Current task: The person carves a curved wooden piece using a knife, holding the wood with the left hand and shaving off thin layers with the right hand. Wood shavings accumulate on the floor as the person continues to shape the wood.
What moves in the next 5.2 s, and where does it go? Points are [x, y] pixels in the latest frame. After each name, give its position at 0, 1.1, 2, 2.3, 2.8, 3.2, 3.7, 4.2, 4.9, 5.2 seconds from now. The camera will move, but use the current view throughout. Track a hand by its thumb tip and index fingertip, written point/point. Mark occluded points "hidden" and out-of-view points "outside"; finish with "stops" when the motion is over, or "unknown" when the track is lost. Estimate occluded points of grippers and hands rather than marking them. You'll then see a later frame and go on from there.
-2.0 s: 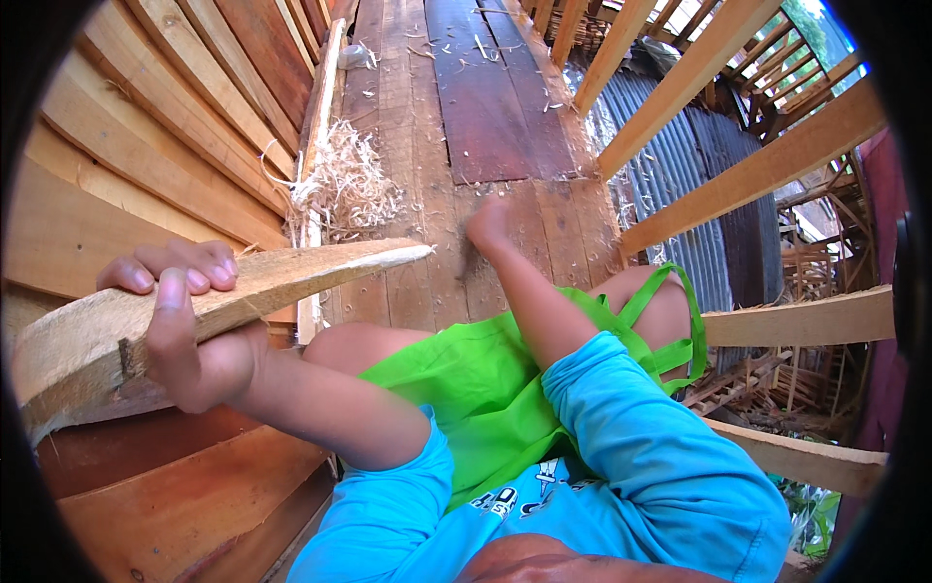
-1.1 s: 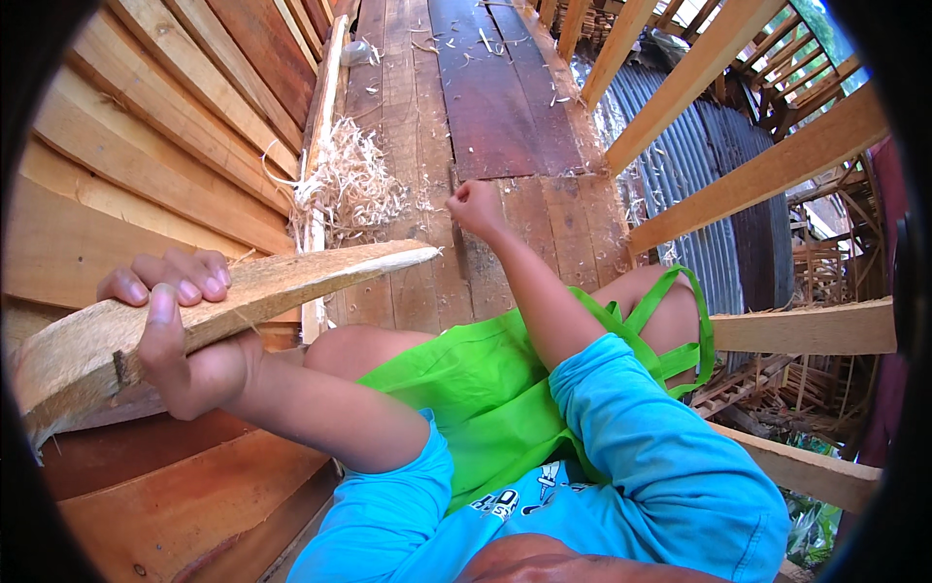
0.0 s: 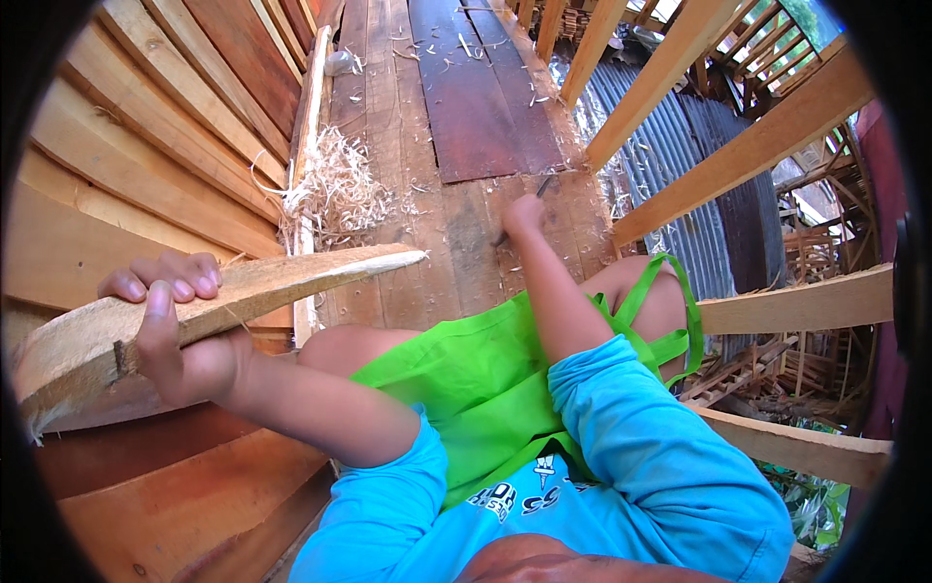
long tapered wooden piece: [204, 306] [191, 328] [193, 334] [190, 337] [189, 337] [192, 334] [187, 329] [197, 310] [222, 293] [234, 288]
carving knife: [524, 208] [423, 247] [440, 258] [437, 222] [414, 212] [431, 226] [434, 234] [444, 194] [468, 207] [480, 192]
left hand: [153, 301]/[136, 286] [142, 335]/[127, 313] [142, 340]/[127, 319] [143, 343]/[127, 319] [154, 336]/[129, 308] [155, 329]/[130, 303] [156, 326]/[131, 299] [169, 309]/[143, 280] [170, 299]/[152, 262] [171, 292]/[156, 257]
right hand: [499, 208]/[511, 208] [415, 233]/[420, 232] [434, 253]/[441, 253] [434, 230]/[435, 228] [419, 220]/[415, 221] [417, 223]/[413, 215] [449, 233]/[438, 226] [461, 197]/[451, 189] [480, 214]/[473, 210] [484, 201]/[479, 195]

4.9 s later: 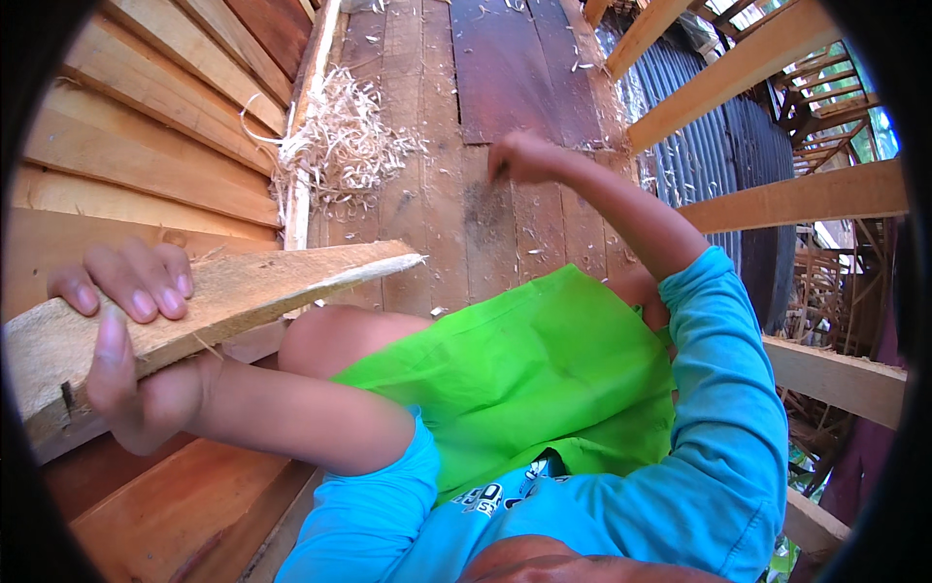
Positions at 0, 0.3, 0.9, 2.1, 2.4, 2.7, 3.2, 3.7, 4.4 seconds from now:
long tapered wooden piece: [175, 318] [191, 305] [188, 307] [162, 344] [168, 333] [162, 340] [146, 338] [199, 166] [253, 93]
carving knife: [495, 175] [511, 161] [498, 139] [498, 139] [498, 139] [498, 139] [498, 139] [498, 139] [523, 132]
left hand: [110, 342]/[88, 286] [111, 332]/[93, 276] [106, 350]/[87, 294] [99, 368]/[81, 326] [99, 353]/[81, 310] [101, 348]/[80, 311] [101, 336]/[81, 300] [270, 104]/[228, 122] [348, 47]/[298, 62]
right hand: [506, 181]/[498, 176] [512, 168]/[508, 161] [553, 283]/[513, 251] [480, 200]/[507, 171] [528, 196]/[549, 205] [417, 200]/[433, 205] [405, 180]/[409, 175] [517, 163]/[508, 131] [506, 122]/[509, 127]

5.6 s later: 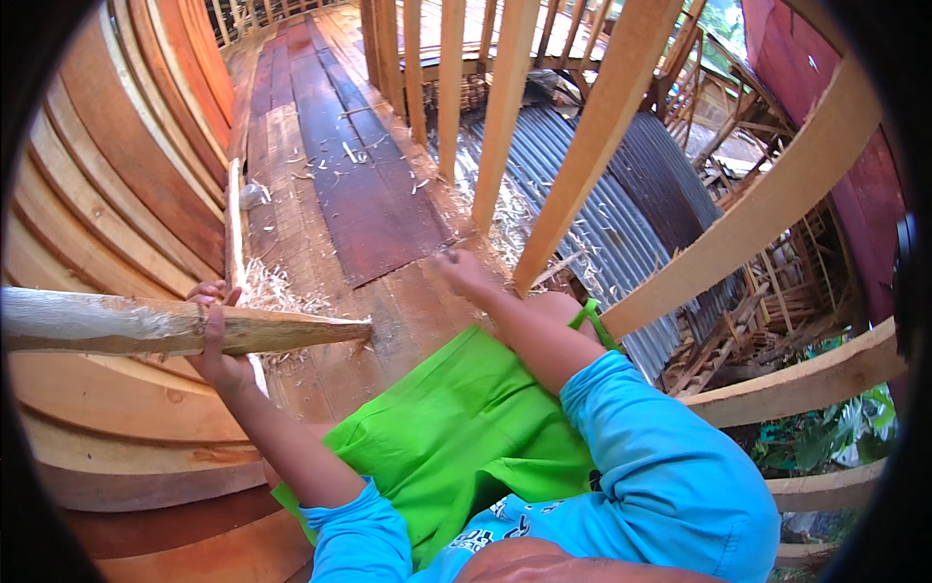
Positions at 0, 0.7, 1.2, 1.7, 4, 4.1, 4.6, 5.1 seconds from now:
long tapered wooden piece: [189, 328] [178, 315] [180, 312] [180, 295] [211, 254] [212, 264] [189, 320] [187, 324]
carving knife: [449, 255] [459, 328] [478, 288] [328, 183] [392, 259] [392, 258] [369, 264] [353, 298]
left hand: [219, 306]/[204, 297] [226, 297]/[198, 286] [230, 290]/[211, 288] [248, 281]/[209, 272] unknown
right hand: [433, 259]/[444, 272] [482, 352]/[488, 339] [488, 319]/[502, 304] [319, 186]/[322, 207] [374, 306]/[390, 299] [375, 307]/[394, 298] [369, 296]/[381, 294] [362, 306]/[366, 301]

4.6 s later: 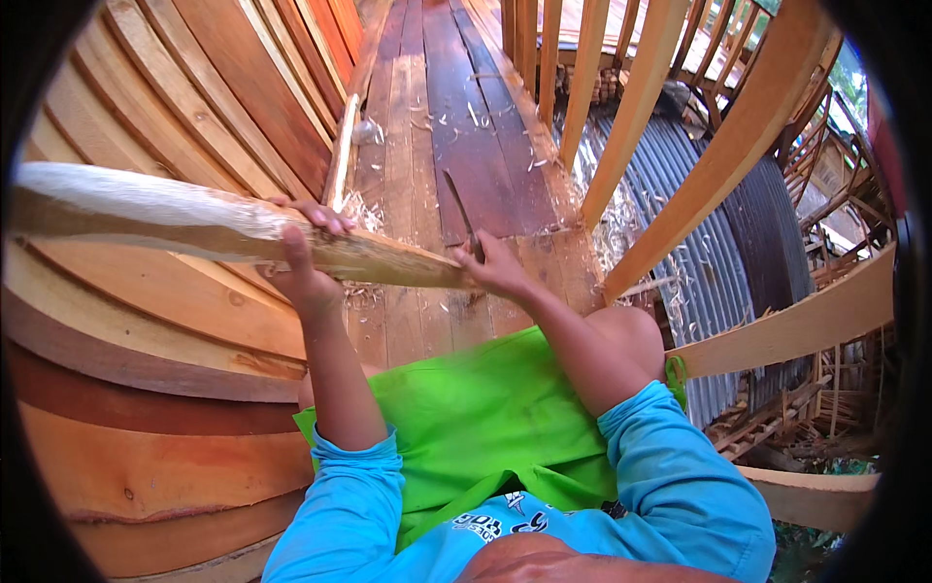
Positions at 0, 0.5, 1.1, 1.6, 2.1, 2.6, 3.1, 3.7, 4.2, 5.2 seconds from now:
long tapered wooden piece: [269, 233] [267, 237] [266, 239] [283, 231] [283, 231] [293, 216] [298, 169] [344, 135] [295, 181] [261, 247]
carving knife: [467, 226] [442, 260] [433, 261] [425, 262] [431, 261] [434, 253] [497, 249] [505, 160] [542, 205] [397, 262]
left hand: [288, 234]/[282, 200] [250, 230]/[254, 199] [236, 248]/[265, 203] [265, 240]/[286, 198] [257, 245]/[288, 197] [335, 210]/[324, 192] [382, 184]/[360, 167] [401, 176]/[379, 161] [354, 187]/[330, 173] [280, 223]/[267, 217]
right hand: [459, 257]/[471, 259] [449, 265]/[455, 261] [438, 272]/[450, 283] [431, 261]/[435, 282] [438, 260]/[452, 283] [444, 256]/[452, 284] [499, 228]/[492, 250] [502, 159]/[497, 179] [539, 206]/[533, 229] [407, 263]/[418, 282]

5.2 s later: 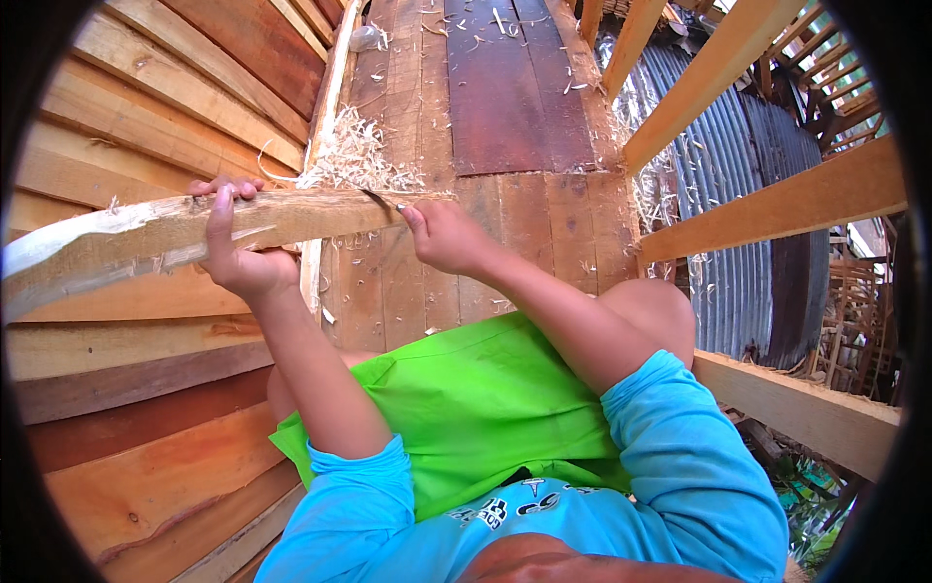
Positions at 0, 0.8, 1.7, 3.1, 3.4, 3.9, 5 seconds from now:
long tapered wooden piece: [204, 227] [212, 232] [224, 225] [224, 227] [223, 227] [212, 225] [213, 235]
carving knife: [393, 207] [417, 204] [449, 206] [447, 204] [449, 203] [438, 206] [417, 212]
left hand: [224, 192]/[210, 183] [234, 224]/[220, 188] [230, 228]/[216, 186] [237, 235]/[222, 184] [240, 237]/[224, 186] [230, 226]/[217, 182] [247, 223]/[226, 183]
right hand: [406, 210]/[420, 231] [421, 208]/[422, 224] [452, 203]/[459, 224] [443, 204]/[450, 227] [447, 208]/[464, 228] [439, 206]/[441, 225] [429, 206]/[434, 225]

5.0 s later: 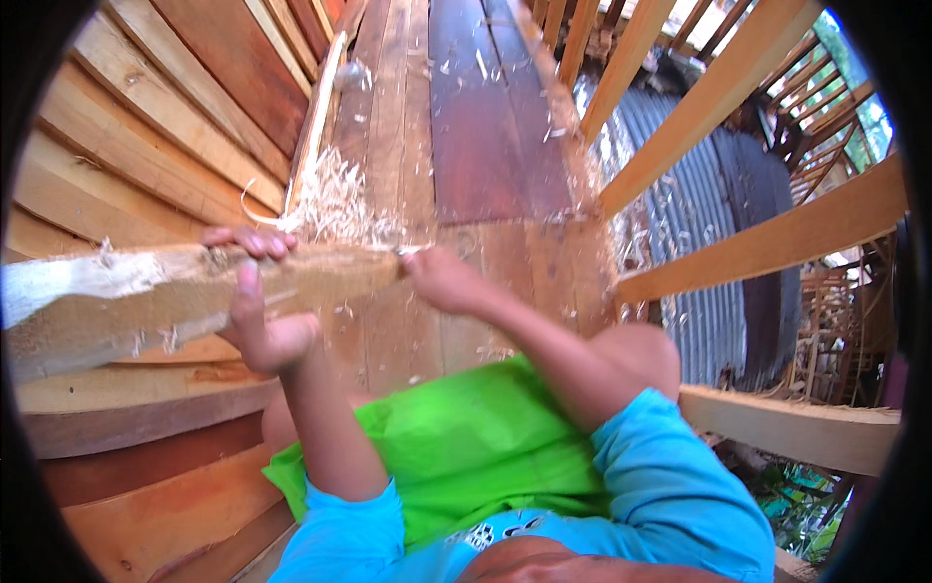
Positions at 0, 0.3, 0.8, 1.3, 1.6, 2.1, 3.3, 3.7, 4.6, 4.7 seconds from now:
long tapered wooden piece: [211, 289] [211, 286] [211, 329] [228, 303] [228, 301] [221, 305] [246, 292] [245, 295] [252, 278] [239, 268]
carving knife: [403, 261] [431, 261] [392, 235] [401, 222] [405, 229] [382, 241] [435, 221] [431, 229] [441, 218] [421, 224]
left hand: [248, 279]/[224, 232] [257, 280]/[228, 233] [286, 300]/[251, 264] [292, 279]/[264, 255] [284, 291]/[260, 258] [270, 299]/[248, 266] [276, 295]/[250, 258] [275, 306]/[248, 266] [277, 308]/[261, 225] [261, 292]/[242, 203]
right hand: [416, 256]/[419, 273] [433, 256]/[439, 275] [409, 242]/[412, 257] [412, 238]/[415, 255] [408, 240]/[411, 258] [402, 249]/[405, 262] [430, 227]/[435, 247] [437, 232]/[441, 249] [446, 226]/[452, 243] [430, 228]/[437, 245]

